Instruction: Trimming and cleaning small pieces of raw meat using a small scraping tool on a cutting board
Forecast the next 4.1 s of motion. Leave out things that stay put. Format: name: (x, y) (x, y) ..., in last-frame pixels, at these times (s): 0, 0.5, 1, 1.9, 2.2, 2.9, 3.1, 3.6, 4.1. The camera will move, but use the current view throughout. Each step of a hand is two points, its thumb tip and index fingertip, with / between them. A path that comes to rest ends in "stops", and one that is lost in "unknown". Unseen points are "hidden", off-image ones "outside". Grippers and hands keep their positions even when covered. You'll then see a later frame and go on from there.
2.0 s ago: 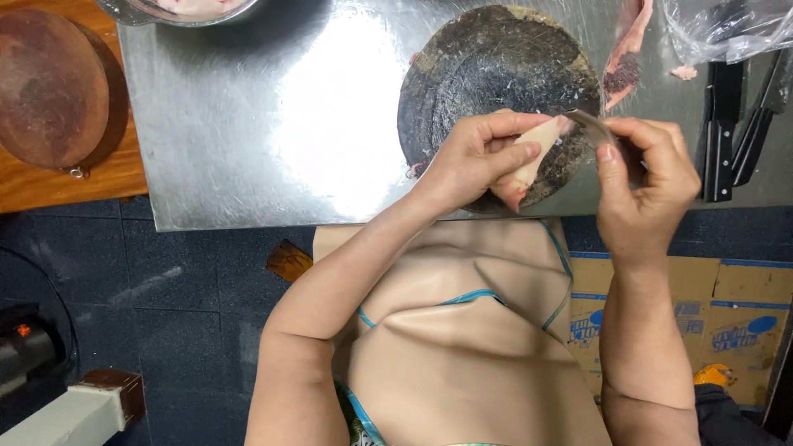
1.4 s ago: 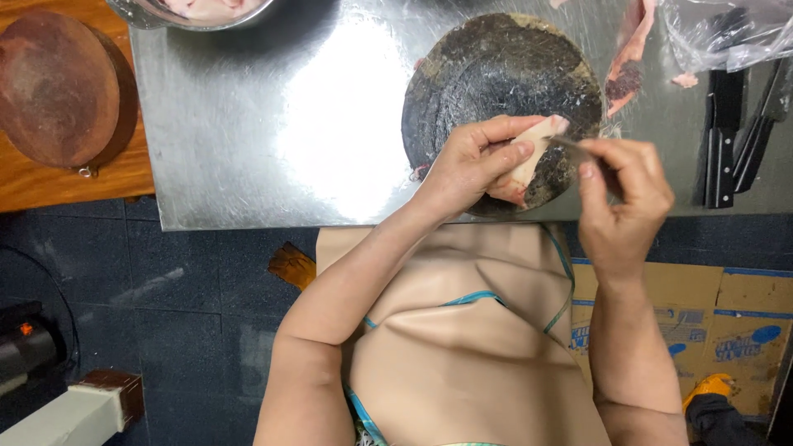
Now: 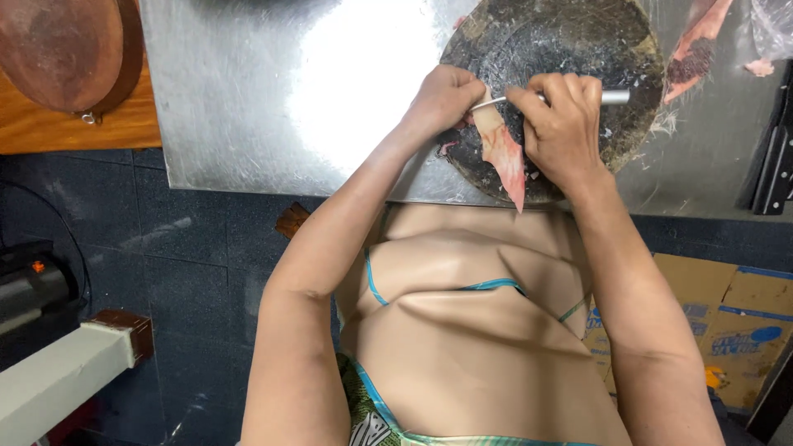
pale pointed strip of pork skin: (499, 146) (500, 141) (503, 141) (511, 132) (514, 130) (506, 67) (505, 97) (518, 102) (529, 10)
silver-handled scraping blade: (555, 98) (555, 114) (562, 126) (596, 129) (588, 124) (598, 140) (617, 138) (578, 140) (586, 154)
left hand: (478, 91)/(480, 109) (481, 86)/(479, 103) (502, 86)/(481, 98) (516, 76)/(510, 106) (513, 113)/(506, 124) (496, 41)/(506, 54) (523, 113)/(520, 98) (544, 67)/(530, 97) outside
right hand: (531, 99)/(509, 90) (512, 112)/(511, 115) (537, 126)/(519, 124) (577, 136)/(548, 126) (570, 122)/(542, 120) (579, 147)/(553, 137) (597, 142)/(572, 129) (557, 142)/(533, 136) (568, 157)/(547, 144)

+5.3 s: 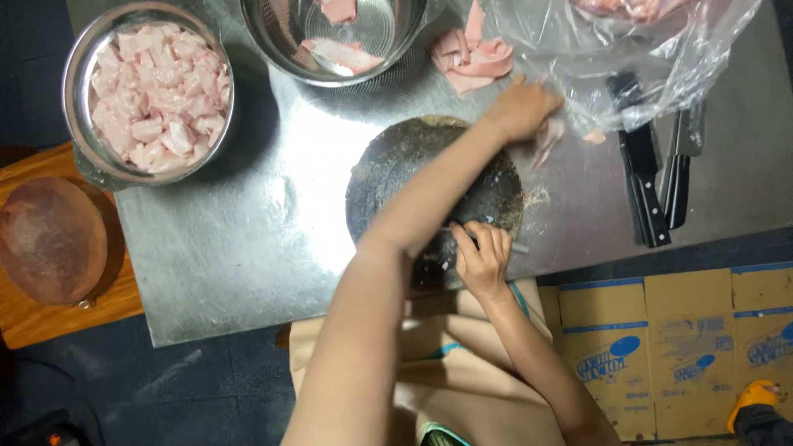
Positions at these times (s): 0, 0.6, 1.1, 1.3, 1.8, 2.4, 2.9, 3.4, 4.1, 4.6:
pink pork skin with a dark hairy patch: (545, 139) (421, 247) (425, 230) (416, 225) (436, 220) (478, 236) (490, 233) (490, 231) (497, 222) (505, 218)
silver-handled scraping blade: (481, 235) (537, 237) (468, 223) (466, 227) (521, 225) (556, 213) (566, 239) (575, 216) (584, 231) (591, 238)
left hand: (561, 117)/(551, 125) (427, 240)/(438, 241) (426, 237)/(444, 216) (411, 193)/(402, 152) (445, 188)/(463, 205) (482, 205)/(505, 212) (485, 205)/(485, 233) (487, 203)/(481, 228) (499, 190)/(491, 211) (507, 185)/(503, 211)
right hand: (466, 236)/(453, 225) (488, 243)/(510, 191) (434, 245)/(450, 244) (430, 244)/(429, 234) (515, 255)/(518, 211) (523, 209)/(500, 207) (536, 228)/(514, 228) (545, 208)/(526, 205) (558, 218)/(540, 210) (567, 228)/(542, 219)

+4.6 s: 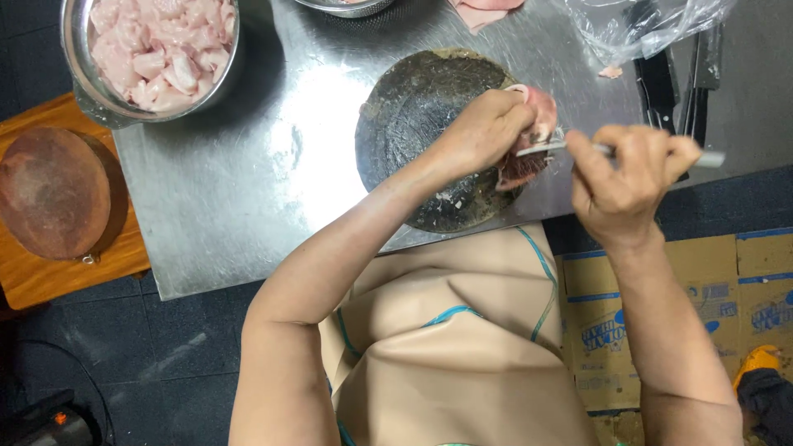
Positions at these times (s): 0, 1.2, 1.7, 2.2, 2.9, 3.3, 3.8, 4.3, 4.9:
pink pork skin with a dark hairy patch: (529, 136) (535, 135) (520, 130) (517, 125) (511, 131) (513, 129) (524, 130) (527, 128) (518, 123)
silver-handled scraping blade: (619, 151) (640, 140) (632, 147) (629, 127) (573, 142) (566, 159) (583, 142) (573, 160) (560, 162)
left hand: (530, 106)/(525, 137) (526, 120)/(515, 143) (519, 114)/(515, 148) (521, 105)/(516, 125) (509, 114)/(512, 129) (507, 115)/(516, 126) (523, 113)/(530, 126) (520, 114)/(526, 120) (496, 101)/(504, 107)
right hand: (594, 144)/(568, 137) (605, 138)/(577, 133) (607, 147)/(568, 145) (610, 121)/(598, 115) (567, 142)/(561, 131) (558, 156)/(548, 144) (577, 144)/(572, 131) (564, 158)/(562, 148) (551, 164)/(545, 151)

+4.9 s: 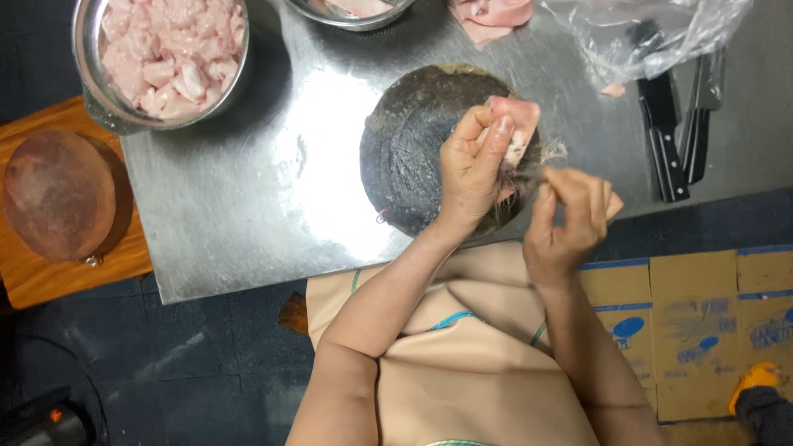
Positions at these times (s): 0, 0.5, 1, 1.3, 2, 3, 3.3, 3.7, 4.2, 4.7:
pink pork skin with a dark hairy patch: (517, 141) (521, 144) (515, 140) (515, 137) (519, 141) (521, 163) (525, 167) (526, 151) (526, 148) (525, 139)
silver-handled scraping blade: (558, 182) (563, 165) (553, 187) (552, 189) (562, 185) (597, 143) (607, 140) (618, 144) (621, 149) (610, 155)
left hand: (495, 120)/(503, 125) (515, 127)/(523, 134) (499, 117)/(503, 123) (498, 113)/(504, 120) (507, 118)/(516, 124) (513, 140)/(519, 146) (521, 148)/(533, 146) (519, 141)/(514, 159) (517, 139)/(535, 136) (509, 129)/(516, 136)
right hand: (548, 183)/(543, 171) (556, 164)/(548, 156) (539, 186)/(532, 179) (537, 187)/(530, 179) (546, 184)/(543, 174) (573, 135)/(545, 140) (575, 136)/(543, 142) (580, 142)/(550, 143) (587, 138)/(562, 143) (575, 150)/(554, 146)

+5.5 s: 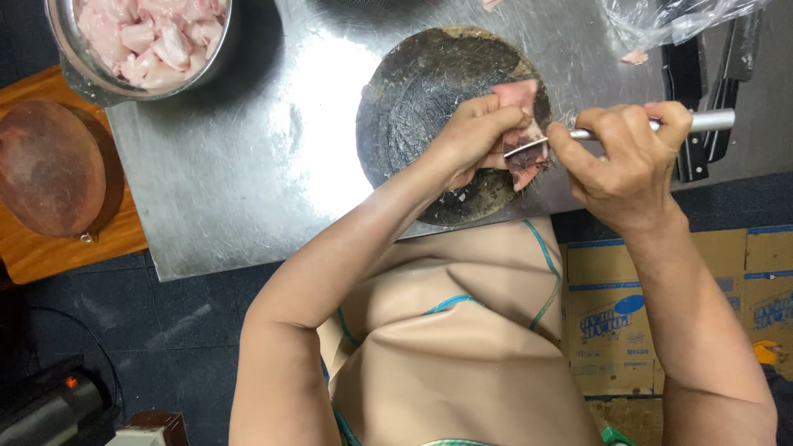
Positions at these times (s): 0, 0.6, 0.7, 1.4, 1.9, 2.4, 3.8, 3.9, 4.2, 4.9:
silver-handled scraping blade: (618, 129) (614, 144) (622, 133) (619, 137) (612, 149) (609, 153) (623, 148) (627, 145) (636, 149) (633, 132)
left hand: (525, 121)/(525, 123) (516, 112)/(517, 153) (522, 122)/(520, 159) (526, 123)/(527, 161) (512, 122)/(499, 161) (515, 130)/(524, 168) (516, 119)/(520, 160) (513, 115)/(516, 157) (501, 107)/(481, 151) (535, 120)/(528, 150)
right hand: (576, 132)/(550, 131) (581, 144)/(551, 143) (580, 133)/(550, 132) (564, 139)/(544, 139) (563, 153)/(546, 153) (568, 160)/(543, 160) (574, 159)/(548, 157) (582, 150)/(553, 153) (591, 149)/(566, 158) (590, 134)/(560, 143)

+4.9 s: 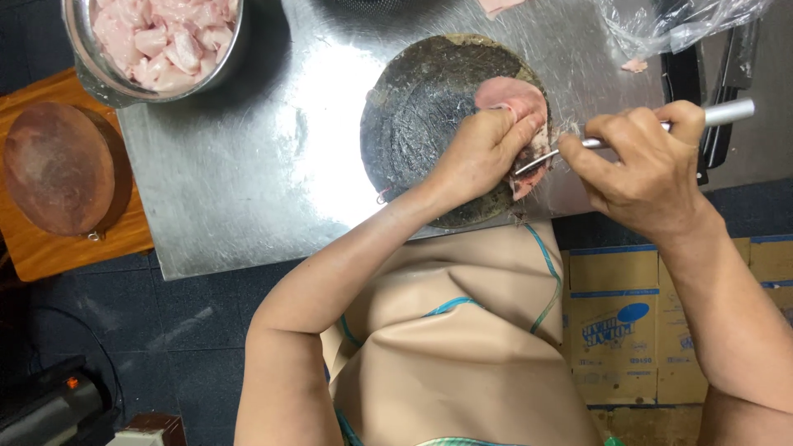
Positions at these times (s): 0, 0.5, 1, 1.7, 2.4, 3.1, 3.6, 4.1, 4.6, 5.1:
pink pork skin with a dark hairy patch: (529, 130) (532, 131) (531, 123) (531, 130) (527, 125) (507, 92) (516, 103) (508, 99) (492, 92) (485, 89)
silver-handled scraping blade: (633, 134) (639, 129) (635, 130) (629, 134) (634, 154) (636, 135) (638, 104) (636, 126) (635, 141) (615, 138)
left hand: (536, 121)/(530, 151) (544, 109)/(521, 139) (537, 108)/(534, 129) (538, 120)/(522, 153) (518, 105)/(526, 93) (509, 85)/(507, 128) (525, 107)/(514, 150) (517, 107)/(496, 135) (492, 99)/(472, 131) (493, 97)/(474, 126)
right hand: (591, 136)/(561, 144) (604, 127)/(562, 134) (594, 128)/(560, 132) (566, 143)/(551, 140) (589, 155)/(567, 158) (587, 140)/(556, 148) (582, 106)/(554, 117) (586, 130)/(556, 140) (587, 142)/(569, 150) (570, 142)/(556, 144)

